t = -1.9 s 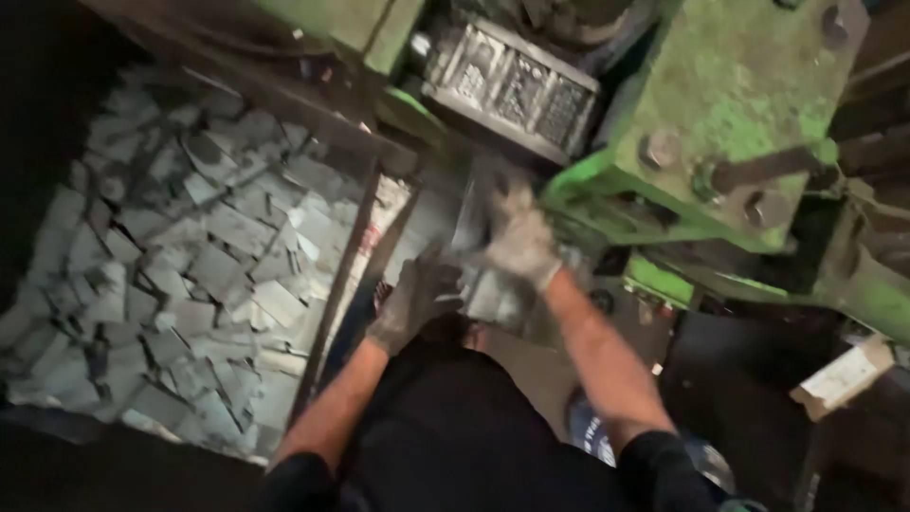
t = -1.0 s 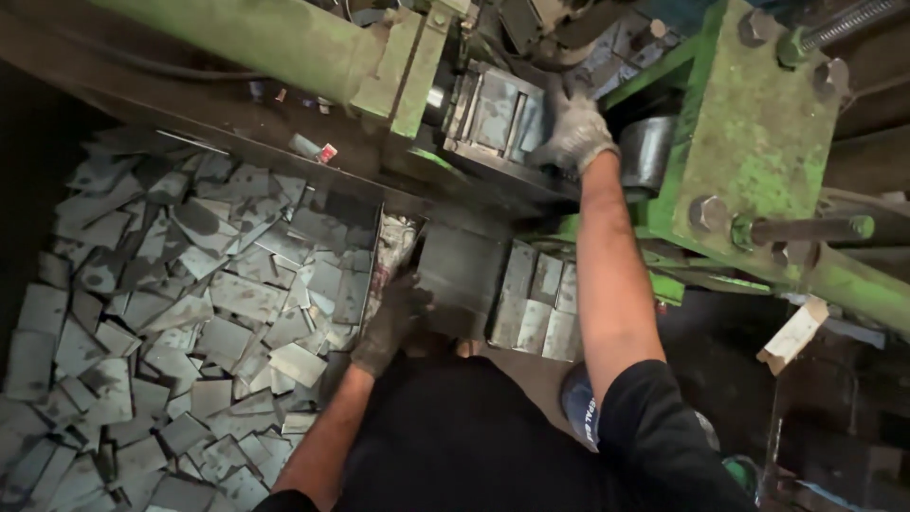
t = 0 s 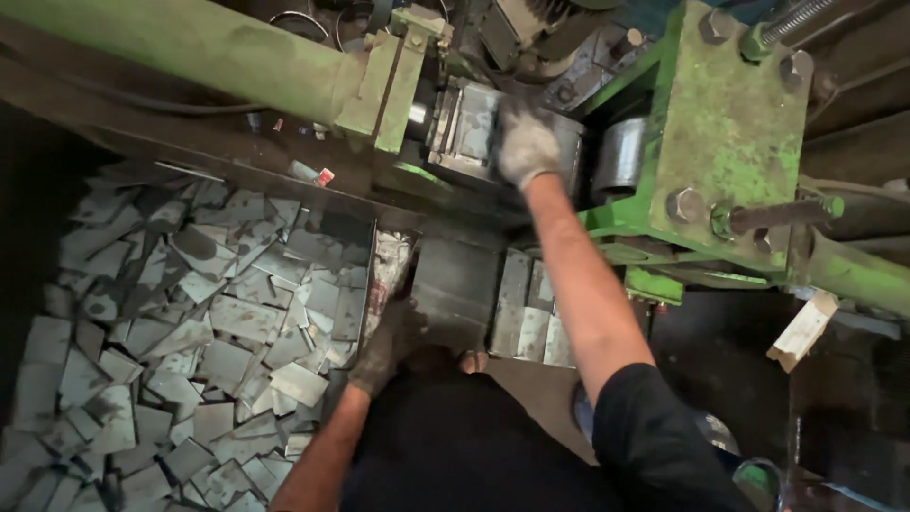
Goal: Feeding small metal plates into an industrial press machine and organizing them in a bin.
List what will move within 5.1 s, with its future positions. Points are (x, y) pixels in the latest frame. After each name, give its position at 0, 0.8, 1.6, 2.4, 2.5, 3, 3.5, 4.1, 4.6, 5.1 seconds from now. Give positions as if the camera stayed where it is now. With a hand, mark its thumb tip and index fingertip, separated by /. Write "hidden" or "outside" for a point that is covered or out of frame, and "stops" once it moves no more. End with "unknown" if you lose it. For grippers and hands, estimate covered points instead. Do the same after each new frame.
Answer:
stack of small metal plates: hidden hidden hidden hidden hidden (292, 465) (414, 394) (638, 395) (521, 389) (476, 429)
left hand: (399, 304)/(414, 304) (432, 321)/(445, 314) (466, 388)/(470, 386) (347, 426)/(322, 412) (343, 423)/(313, 414) (323, 458)/(295, 447) (408, 373)/(433, 364) (557, 364)/(565, 361) (542, 394)/(530, 382) (486, 424)/(496, 437)
right hand: (496, 133)/(503, 97) (566, 307)/(581, 281) (642, 287)/(632, 281) (405, 382)/(398, 336) (379, 386)/(370, 330) (371, 359)/(352, 336) (444, 449)/(425, 416) (662, 463)/(698, 406) (761, 279)/(770, 257) (712, 174)/(715, 167)

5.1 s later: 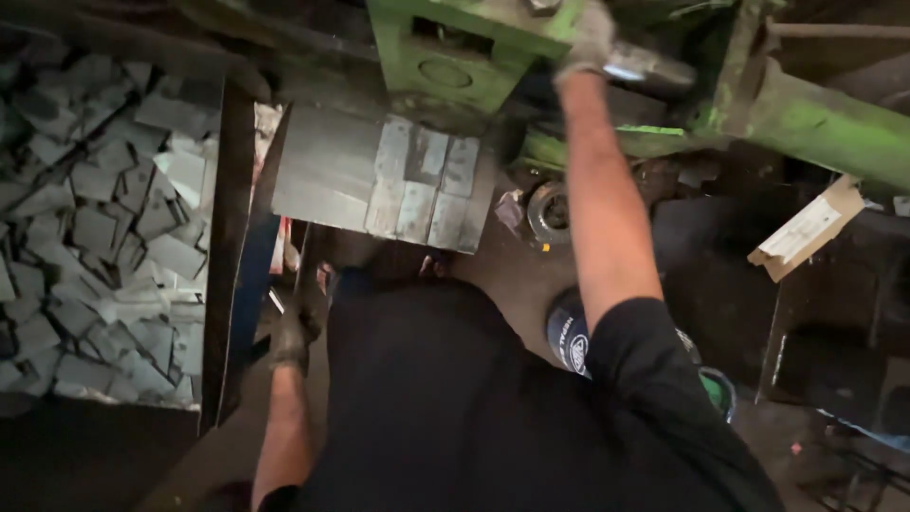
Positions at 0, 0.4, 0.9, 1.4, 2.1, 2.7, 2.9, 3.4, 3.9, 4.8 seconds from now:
stack of small metal plates: (277, 303) (280, 320) (286, 291) (285, 262) (283, 252) (309, 246) (303, 250) (304, 247) (296, 224) (351, 223)
small grey metal plate: hidden (470, 221) (448, 243) (448, 226) stops
small grey metal plate: hidden hidden hidden hidden (561, 127) (417, 229) (415, 226) (413, 213) stops
left hand: (291, 301)/(303, 315) (302, 308)/(296, 321) (298, 297)/(295, 295) (299, 271)/(290, 261) (292, 265)/(288, 279) (313, 260)/(321, 251) (308, 263)/(313, 256) (309, 260)/(312, 246) (310, 230)/(312, 205) (363, 235)/(360, 207)
right hand: (581, 24)/(584, 14) (493, 239)/(492, 233) (447, 268)/(465, 247) (491, 215)/(534, 195) (563, 150)/(578, 130) (423, 246)/(439, 232) (405, 246)/(433, 223) (521, 143)/(547, 141) unknown

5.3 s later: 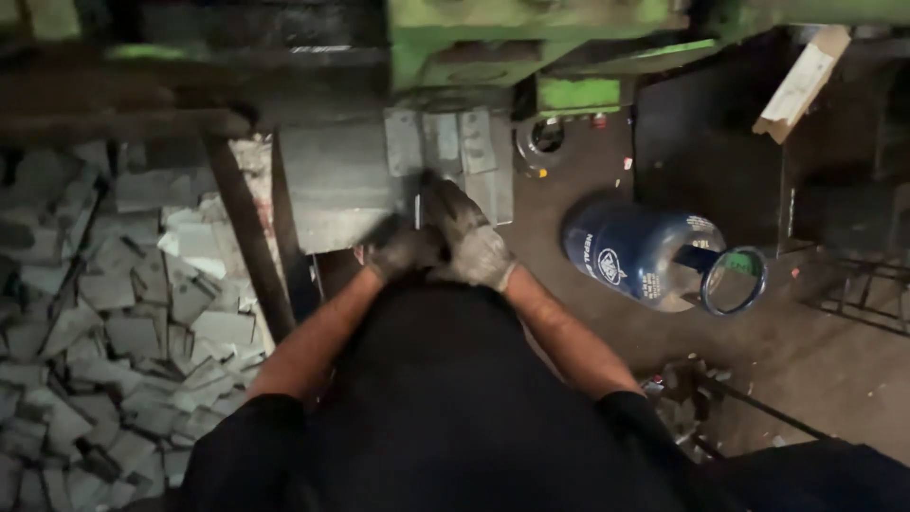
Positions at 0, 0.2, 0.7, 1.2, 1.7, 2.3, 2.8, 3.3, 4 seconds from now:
stack of small metal plates: (419, 212) (475, 188) outside outside outside outside stops
left hand: (437, 240)/(441, 220) (485, 216)/(485, 193) (485, 189)/(487, 165) (428, 222)/(426, 203) (398, 241)/(397, 219) (394, 220)/(396, 207) (400, 218)/(409, 204) (421, 227)/(431, 224) (412, 240)/(416, 224)
right hand: (426, 272)/(421, 186) (477, 249)/(491, 170) (652, 17)/outside (589, 8)/outside outside outside outside (598, 3)/outside (575, 124)/(569, 118)

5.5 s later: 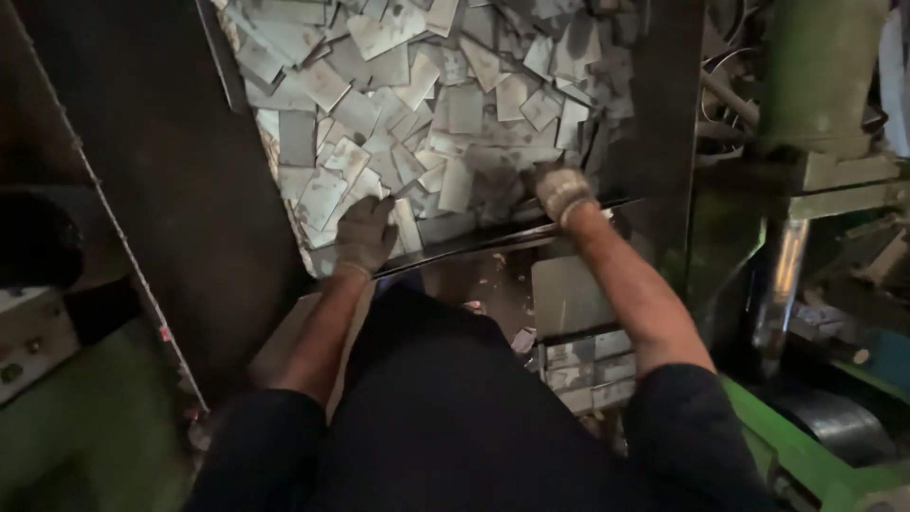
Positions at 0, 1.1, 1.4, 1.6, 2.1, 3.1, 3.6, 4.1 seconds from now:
small grey metal plate: hidden hidden hidden hidden hidden hidden (828, 67) (657, 230)
stack of small metal plates: hidden (496, 155) (541, 157) (563, 210) (674, 345) (500, 126) (522, 134) (600, 166)
left hand: (392, 230)/(392, 200) (385, 70)/(394, 58) (455, 146)/(474, 127) (547, 186)/(591, 170) (642, 365)/(650, 352) (505, 153)/(516, 137) (520, 155)/(525, 163) (606, 191)/(621, 153)
right hand: (547, 196)/(545, 193) (512, 169)/(510, 152) (562, 178)/(567, 145) (580, 231)/(625, 189) (632, 409)/(734, 362) (872, 22)/outside (868, 63)/(877, 65) (678, 244)/(703, 239)

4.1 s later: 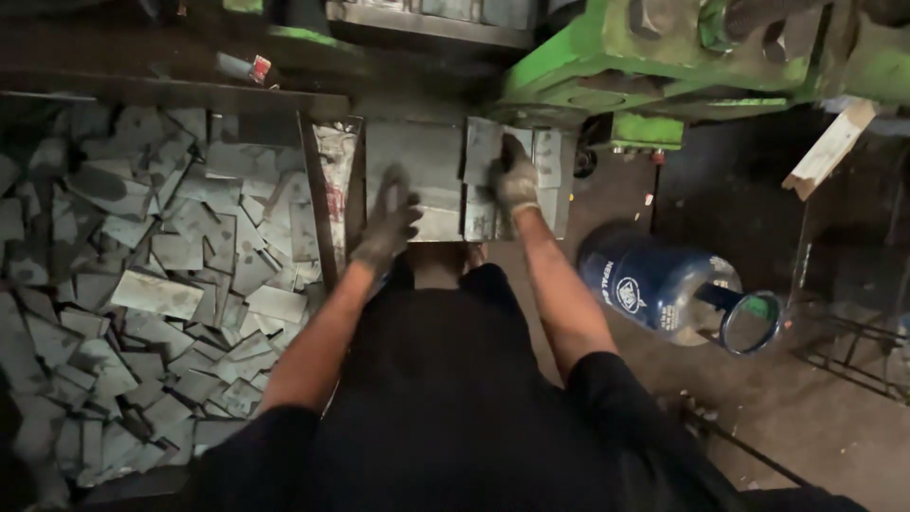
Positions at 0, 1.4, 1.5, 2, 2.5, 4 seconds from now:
small grey metal plate: hidden hidden (426, 65) (513, 165) (515, 143) (515, 143)
stack of small metal plates: (391, 198) (388, 206) (388, 210) (438, 195) (423, 234) (431, 242)
left hand: (413, 207)/(392, 171) (406, 222)/(399, 200) (411, 220)/(401, 194) (458, 208)/(447, 177) (458, 238)/(429, 207) (462, 243)/(445, 221)

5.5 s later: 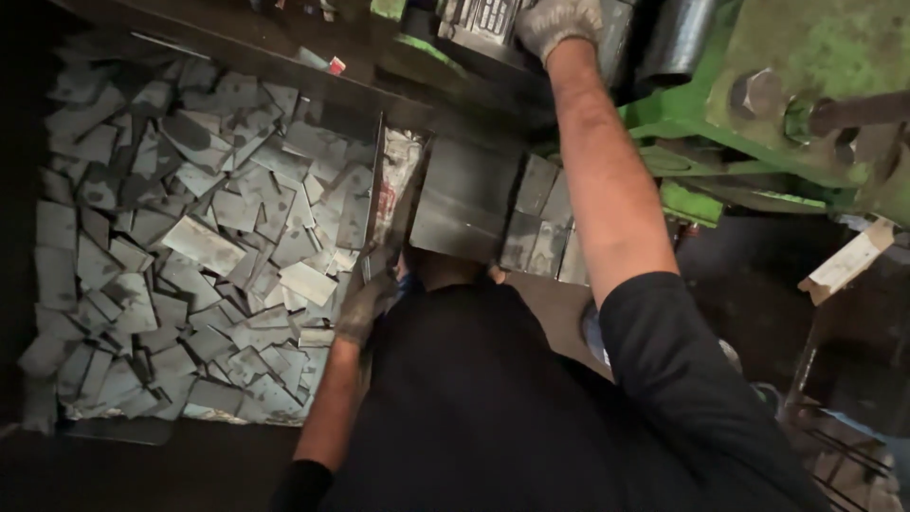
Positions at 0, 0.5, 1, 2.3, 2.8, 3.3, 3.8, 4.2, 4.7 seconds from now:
small grey metal plate: (611, 40) (576, 29) hidden (608, 215) (626, 214) (581, 213) (581, 213) (581, 213) hidden
stack of small metal plates: (373, 265) (370, 267) (380, 266) (459, 287) (444, 281) (467, 237) (475, 205) (475, 5) (494, 0)
left hand: (387, 277)/(375, 247) (388, 279)/(387, 244) (400, 281)/(397, 264) (483, 301)/(468, 269) (467, 296)/(461, 275) (470, 250)/(478, 241) (487, 256)/(494, 230) (373, 227)/(384, 196) (335, 228)/(352, 201)
right hand: (527, 4)/(539, 14) (577, 6)/(596, 11) unknown

